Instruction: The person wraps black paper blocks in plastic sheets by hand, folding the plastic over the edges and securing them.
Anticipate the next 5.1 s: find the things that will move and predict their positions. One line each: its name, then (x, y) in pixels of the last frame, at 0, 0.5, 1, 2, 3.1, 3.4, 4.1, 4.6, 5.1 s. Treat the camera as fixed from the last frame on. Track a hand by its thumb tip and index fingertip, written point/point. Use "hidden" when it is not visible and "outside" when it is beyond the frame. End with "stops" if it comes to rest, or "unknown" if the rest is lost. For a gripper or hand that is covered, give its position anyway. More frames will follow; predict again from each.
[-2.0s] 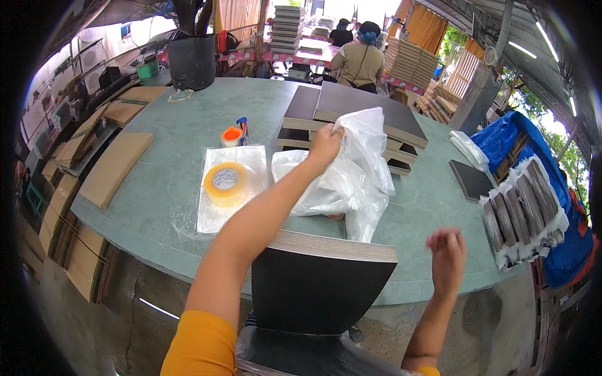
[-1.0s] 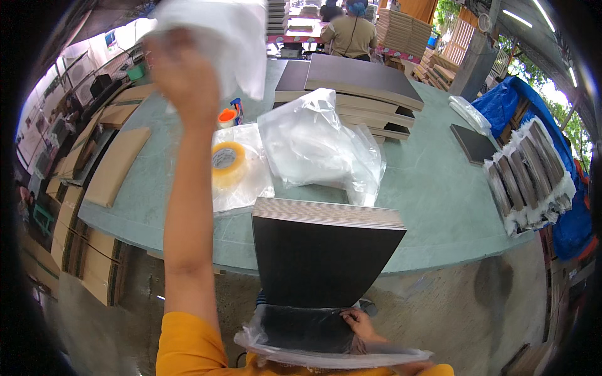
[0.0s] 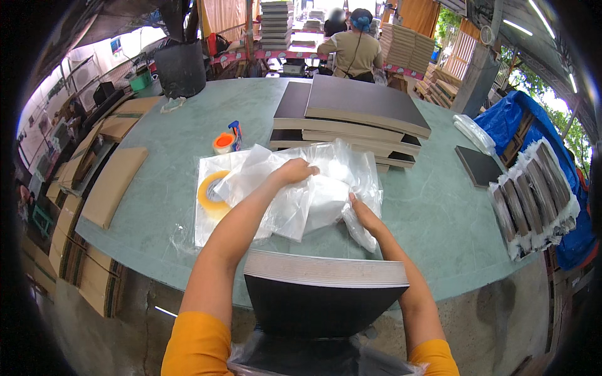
bunch of clear plastic bags: (277, 193) (236, 183) (245, 267) (303, 320) (311, 299) (305, 301) (314, 313) (297, 350) (294, 338)
left hand: (317, 172)/(305, 171) (216, 138)/(228, 138) (252, 316)/(265, 302) (255, 285)/(259, 282) (234, 279)/(235, 263) (317, 306)/(321, 287) (342, 323)/(348, 309) (250, 317)/(247, 303) (336, 333)/(331, 322)
right hand: (351, 193)/(344, 196) (462, 293)/(423, 306) (312, 361)/(312, 346) (366, 328)/(360, 315) (389, 322)/(383, 312) (352, 337)/(351, 321) (377, 310)/(372, 314) (365, 315)/(362, 320) (352, 329)/(352, 325)

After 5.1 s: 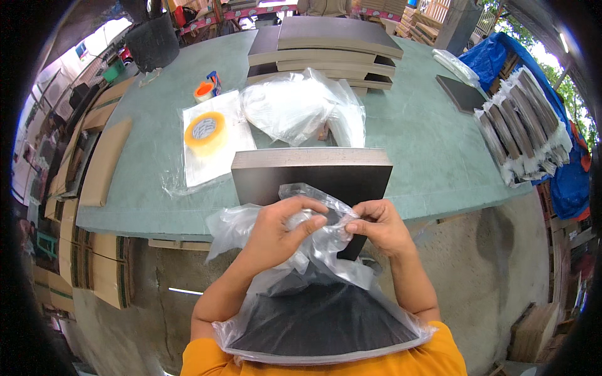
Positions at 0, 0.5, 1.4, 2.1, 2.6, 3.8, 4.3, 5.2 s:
bunch of clear plastic bags: (287, 244) (242, 229) (287, 272) (204, 264) (193, 225) (248, 284) (287, 227) (288, 243)
black and white paper board: (312, 196) (312, 196) (312, 196) (312, 196) (304, 226) (317, 314) (323, 320) (323, 320)
clear plastic bag: hidden (299, 200) (339, 258) (326, 228) (309, 209) (317, 321) (323, 323) (323, 323)
left hand: (328, 230)/(322, 220) (199, 194)/(191, 185) (271, 311)/(283, 307) (257, 290)/(256, 276) (216, 210)/(239, 176) (300, 348)/(310, 341) (347, 237)/(345, 204) (334, 254)/(332, 214)
right hand: (346, 228)/(346, 224) (355, 225)/(357, 226) (367, 302)/(352, 296) (409, 184)/(410, 165) (414, 206)/(398, 179) (376, 349)/(338, 346) (324, 246)/(318, 218) (359, 239)/(351, 237)

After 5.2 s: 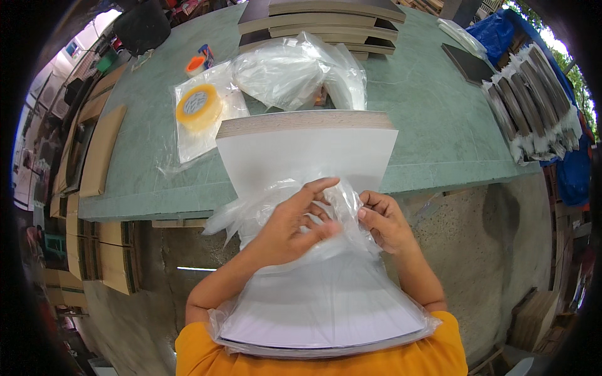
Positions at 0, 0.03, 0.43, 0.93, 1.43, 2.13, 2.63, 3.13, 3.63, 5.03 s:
bunch of clear plastic bags: (282, 216) (282, 214) (283, 219) (248, 210) (272, 222) (213, 224) (220, 276) (212, 246) (201, 223) (224, 266)
black and white paper board: (309, 174) (309, 174) (309, 174) (309, 174) (309, 174) (309, 174) (309, 174) (309, 174) (310, 192) (326, 299)
clear plastic bag: hidden hidden hidden hidden hidden (374, 200) (378, 240) (338, 229) (308, 166) (326, 303)
left hand: (333, 229)/(330, 184) (343, 234)/(340, 179) (360, 231)/(372, 199) (165, 177)/(158, 171) (254, 176)/(249, 182) (347, 256)/(344, 237) (283, 267)/(290, 262) (264, 264)/(258, 257) (213, 181)/(232, 138) (245, 291)/(257, 281)
right hand: (361, 212)/(352, 209) (361, 211)/(351, 209) (352, 229)/(361, 236) (392, 199)/(386, 200) (368, 179)/(355, 187) (377, 194)/(375, 163) (372, 273)/(353, 262) (398, 204)/(400, 199) (427, 175)/(402, 145) (429, 285)/(394, 290)

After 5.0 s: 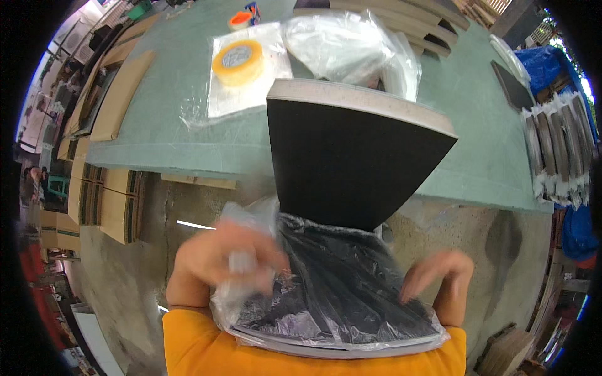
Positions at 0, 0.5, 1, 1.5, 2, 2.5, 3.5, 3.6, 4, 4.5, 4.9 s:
bunch of clear plastic bags: (246, 249) (307, 223) (359, 206) (380, 226) (372, 210) (354, 222) (300, 186) (303, 185) (356, 220) (300, 164) (286, 151)
clear plastic bag: hidden hidden hidden hidden hidden hidden hidden hidden hidden (404, 284) (395, 261)
left hand: (267, 280)/(282, 269) (391, 207)/(392, 170) (357, 181)/(359, 128) (400, 226)/(416, 177) (241, 161)/(244, 156) (392, 221)/(384, 210) (208, 119)/(201, 116) (173, 115)/(174, 113) (305, 169)/(297, 140) (289, 205)/(302, 179) (262, 168)/(277, 159)
right hand: (448, 296)/(415, 294) (346, 227)/(337, 213) (443, 235)/(431, 182) (396, 209)/(396, 209) (454, 194)/(447, 192) (408, 204)/(404, 207) (438, 194)/(428, 202) (385, 224)/(386, 217) (398, 183)/(388, 191) (361, 294)/(349, 265) (364, 291)/(370, 269)

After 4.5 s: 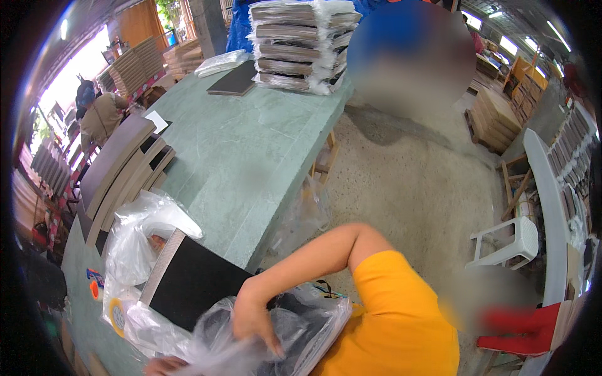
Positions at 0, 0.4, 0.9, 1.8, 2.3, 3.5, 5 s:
bunch of clear plastic bags: (174, 343) (173, 341) (197, 364) (183, 375) outside (207, 349) (206, 346)
black and white paper board: (202, 287) (202, 287) (202, 287) (234, 351) (261, 370) stops
clear plastic bag: (235, 348) (218, 344) (194, 315) (226, 351) (260, 374) stops
left hand: (196, 362)/(185, 347) (177, 358)/(176, 348) outside/(245, 374) outside/(216, 374) (227, 370)/(221, 366) (145, 323)/(155, 325) (215, 327)/(203, 327)
right hand: (284, 352)/(265, 346) (273, 353)/(268, 337) (194, 258)/(179, 244) (281, 271)/(269, 274) (264, 271)/(264, 272) (260, 322)/(255, 314) (214, 319)/(219, 317)

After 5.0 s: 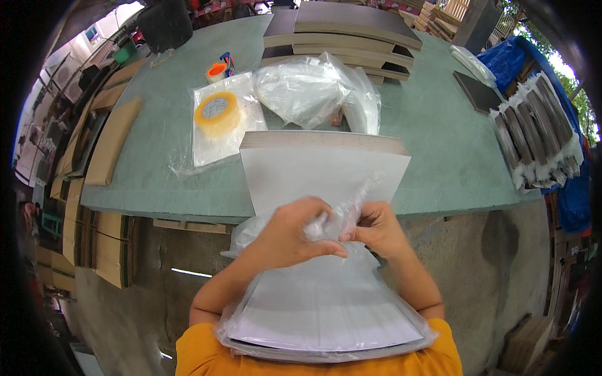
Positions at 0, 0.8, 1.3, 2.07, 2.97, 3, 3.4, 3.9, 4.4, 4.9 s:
bunch of clear plastic bags: (301, 235) (280, 246) (249, 274) (225, 225) (238, 259) (239, 256) (248, 242) (354, 214) (310, 223) (333, 228)
black and white paper board: (323, 188) (323, 188) (323, 188) (311, 212) (335, 295) (335, 295) (327, 289) (325, 307) stops
clear plastic bag: hidden (362, 223) (328, 273) (320, 180) (336, 299) (336, 299) (328, 296) (325, 311) stops
left hand: (342, 237)/(328, 222) (339, 237)/(332, 233) (252, 301)/(272, 297) (227, 189)/(248, 151) (258, 249)/(253, 245) (259, 244)/(254, 240) (299, 262)/(298, 257) (339, 213)/(330, 168) (294, 207)/(285, 177) (295, 227)/(294, 227)
right hand: (344, 228)/(345, 230) (393, 223)/(370, 214) (383, 272)/(372, 264) (428, 199)/(416, 164) (384, 244)/(381, 239) (393, 239)/(389, 234) (327, 276)/(329, 260) (356, 228)/(355, 197) (364, 234)/(360, 224) (400, 196)/(381, 195)

